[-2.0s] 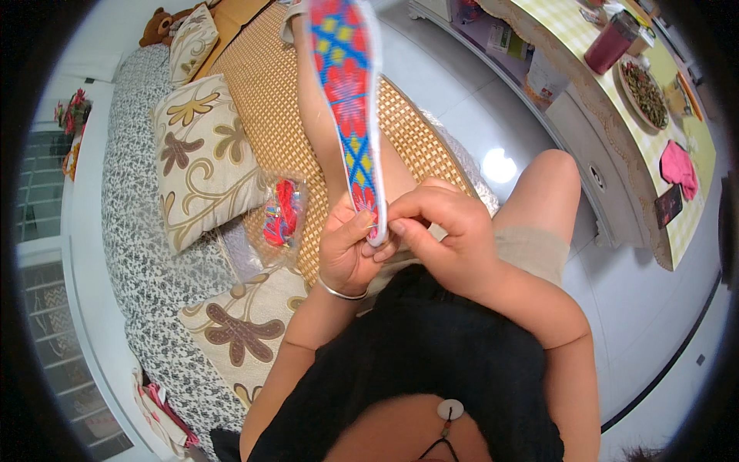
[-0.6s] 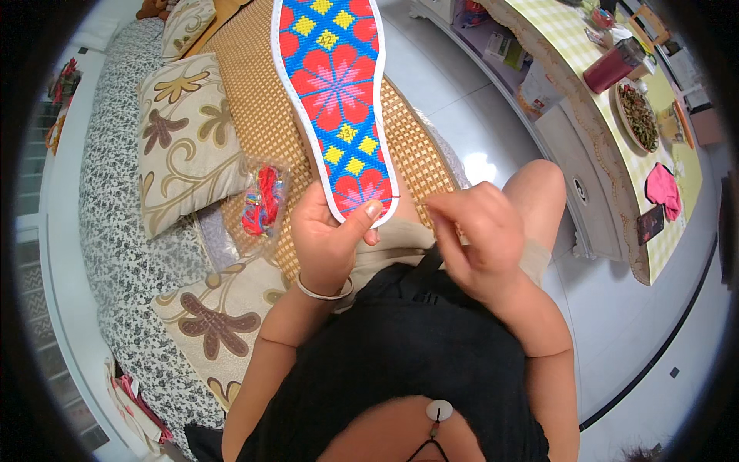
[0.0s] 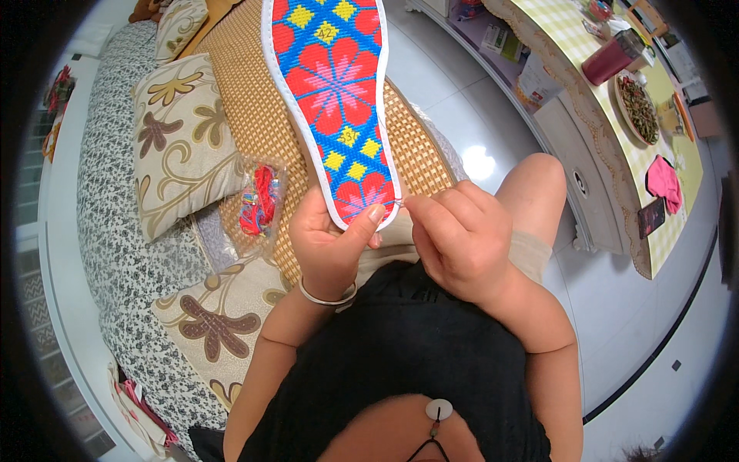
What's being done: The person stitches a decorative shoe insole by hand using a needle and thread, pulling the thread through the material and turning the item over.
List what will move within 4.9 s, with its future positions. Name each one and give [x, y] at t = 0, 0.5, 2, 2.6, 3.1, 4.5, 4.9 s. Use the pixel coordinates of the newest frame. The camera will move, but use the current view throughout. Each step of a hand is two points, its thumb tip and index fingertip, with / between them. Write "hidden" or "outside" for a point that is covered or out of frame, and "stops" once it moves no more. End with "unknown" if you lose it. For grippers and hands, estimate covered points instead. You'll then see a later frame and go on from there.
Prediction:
colorful embroidered insole: [334, 92] [363, 101] [297, 110] [293, 106] [335, 98] [320, 92] [331, 96]
needle with red thread: [397, 201] [391, 202] [436, 187] [348, 220] [399, 206] stops
left hand: [376, 204]/[365, 188] [382, 209]/[373, 196] [326, 208]/[334, 208] [335, 225]/[341, 211] [374, 211]/[378, 188] [370, 207]/[358, 191] [377, 211]/[366, 194]
right hand: [420, 223]/[418, 203] [407, 219]/[410, 204] [462, 200]/[458, 166] [369, 229]/[362, 218] [401, 217]/[401, 203] [418, 221]/[416, 203] [416, 231]/[417, 211]

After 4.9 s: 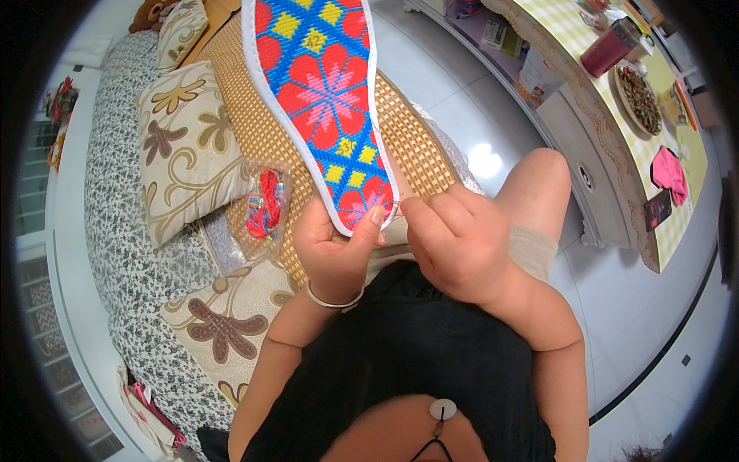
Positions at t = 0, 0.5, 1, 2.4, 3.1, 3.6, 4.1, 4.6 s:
colorful embroidered insole: [327, 99] [333, 97] [293, 116] [283, 116] [329, 101] [287, 98] [262, 105] [313, 89]
needle with red thread: [395, 203] [395, 199] [403, 208] [340, 220] [391, 208] [603, 166] [671, 185] [399, 198]
left hand: [377, 210]/[365, 194] [374, 204]/[363, 193] [377, 221]/[370, 191] [328, 219]/[336, 214] [364, 209]/[371, 191] [332, 183]/[322, 172] [305, 181]/[296, 174] [364, 199]/[358, 185]
right hand: [416, 229]/[415, 209] [411, 213]/[412, 204] [399, 210]/[392, 207] [363, 229]/[355, 216] [390, 211]/[389, 200] [665, 163]/[662, 146] [713, 198]/[714, 195] [424, 207]/[423, 195]

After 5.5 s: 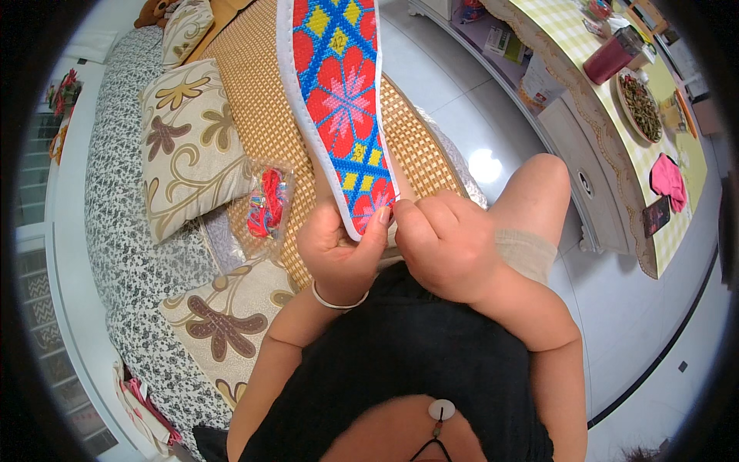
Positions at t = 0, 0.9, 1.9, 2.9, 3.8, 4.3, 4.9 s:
colorful embroidered insole: [344, 106] [316, 107] [283, 111] [298, 109] [331, 95] [275, 105] [320, 95]
needle with red thread: [393, 202] [405, 203] [484, 145] [342, 214] [397, 183] [666, 188] [391, 204]
left hand: [382, 209]/[372, 200] [376, 211]/[371, 188] [315, 193]/[318, 196] [330, 211]/[336, 208] [372, 204]/[367, 183] [314, 181]/[306, 174] [369, 207]/[362, 193]
right hand: [403, 230]/[406, 217] [404, 200]/[394, 195] [494, 151]/[488, 142] [362, 221]/[357, 209] [413, 185]/[409, 172] [709, 205]/[710, 209] [415, 217]/[413, 204]

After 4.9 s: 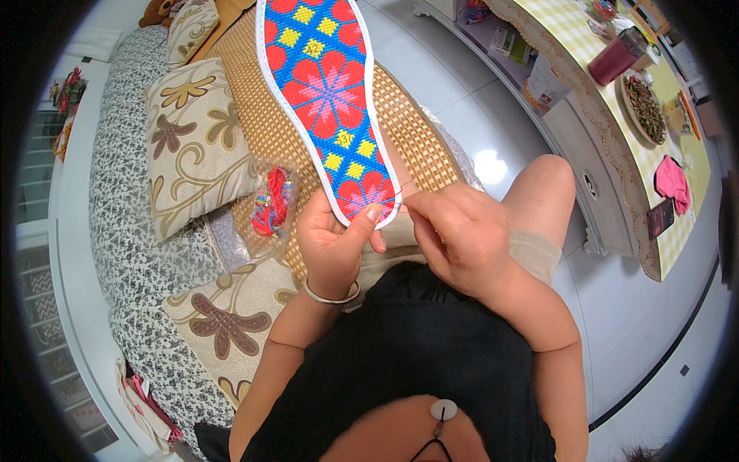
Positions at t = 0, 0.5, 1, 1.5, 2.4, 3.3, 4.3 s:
colorful embroidered insole: [326, 95] [340, 99] [366, 108] [307, 116] [282, 117] [287, 114] [352, 93]
needle with red thread: [396, 203] [398, 208] [400, 208] [406, 206] [406, 183] [341, 211] [412, 176]
left hand: [375, 207]/[367, 192] [382, 210]/[373, 197] [387, 209]/[378, 197] [377, 208]/[376, 189] [312, 199]/[326, 201] [334, 205]/[336, 208] [381, 201]/[378, 187]
right hand: [420, 217]/[419, 204] [420, 220]/[411, 207] [405, 223]/[414, 218] [404, 206]/[397, 206] [426, 183]/[424, 172] [367, 214]/[359, 203] [419, 185]/[415, 172]

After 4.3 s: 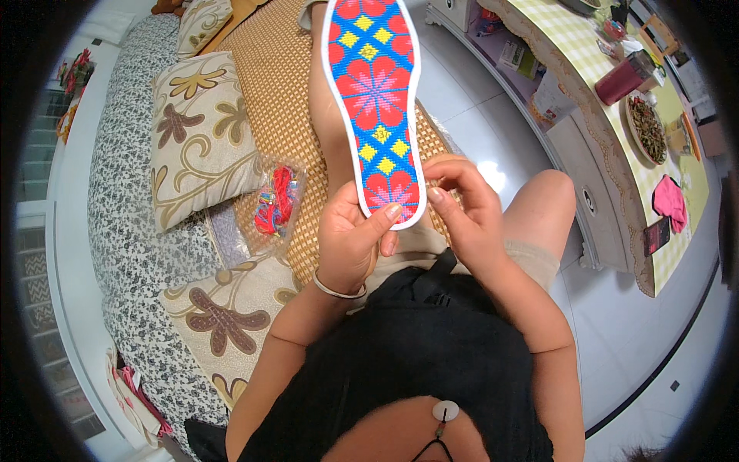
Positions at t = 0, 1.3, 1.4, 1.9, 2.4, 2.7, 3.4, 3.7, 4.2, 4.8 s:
colorful embroidered insole: [374, 97] [357, 94] [357, 95] [383, 109] [321, 98] [356, 110] [300, 110] [321, 110] [320, 109] [354, 105]
needle with red thread: [426, 182] [413, 205] [412, 206] [407, 204] [422, 191] [468, 177] [546, 153] [365, 208] [365, 213] hidden
left hand: [395, 205]/[393, 191] [392, 203]/[385, 187] [393, 206]/[385, 191] [398, 208]/[391, 200] [388, 207]/[377, 184] [405, 215]/[400, 187] [323, 188]/[331, 187] [341, 199]/[353, 201] [357, 206]/[351, 206] [363, 206]/[365, 202]
right hand: [432, 192]/[429, 179] [431, 218]/[431, 205] [430, 219]/[431, 207] [417, 224]/[428, 218] [437, 192]/[430, 187] [437, 182]/[428, 179] [564, 153]/[562, 144] [388, 213]/[384, 201] [389, 217]/[387, 212] [394, 213]/[388, 202]

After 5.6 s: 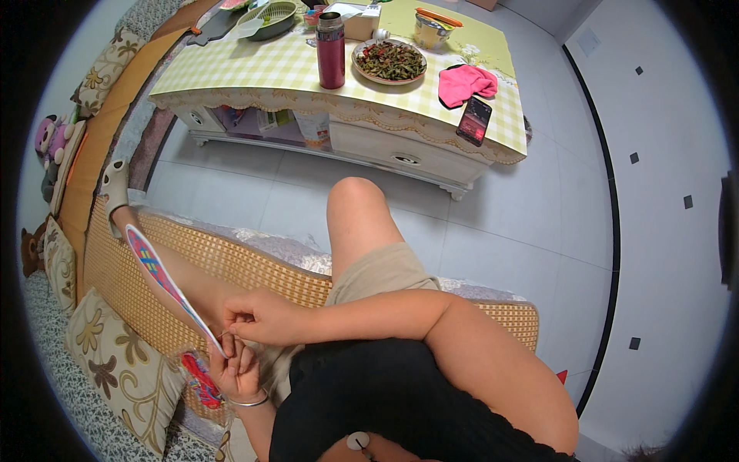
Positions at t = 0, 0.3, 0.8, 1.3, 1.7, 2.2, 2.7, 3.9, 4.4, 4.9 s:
colorful embroidered insole: [173, 291] [184, 268] [181, 269] [180, 271] [149, 303] [160, 289] [163, 281] [165, 278] [167, 278] [160, 283]
needle with red thread: hidden hidden hidden [234, 331] [425, 140] [227, 328] [233, 327] hidden hidden hidden
left hand: [213, 344]/[214, 326] [236, 332]/[229, 318] [243, 328]/[233, 312] [240, 328]/[228, 318] [204, 339]/[193, 336] [224, 336]/[211, 326] [232, 338]/[218, 331] [230, 325]/[223, 319] [234, 323]/[228, 320] [230, 324]/[221, 320]
right hand: [236, 329]/[233, 325] [254, 316]/[249, 318] [255, 312]/[251, 315] [247, 319]/[239, 314] [460, 106]/[463, 101] [246, 323]/[235, 319] [250, 335]/[240, 329] [249, 334]/[251, 320] [251, 328]/[257, 317] [250, 309]/[254, 298]

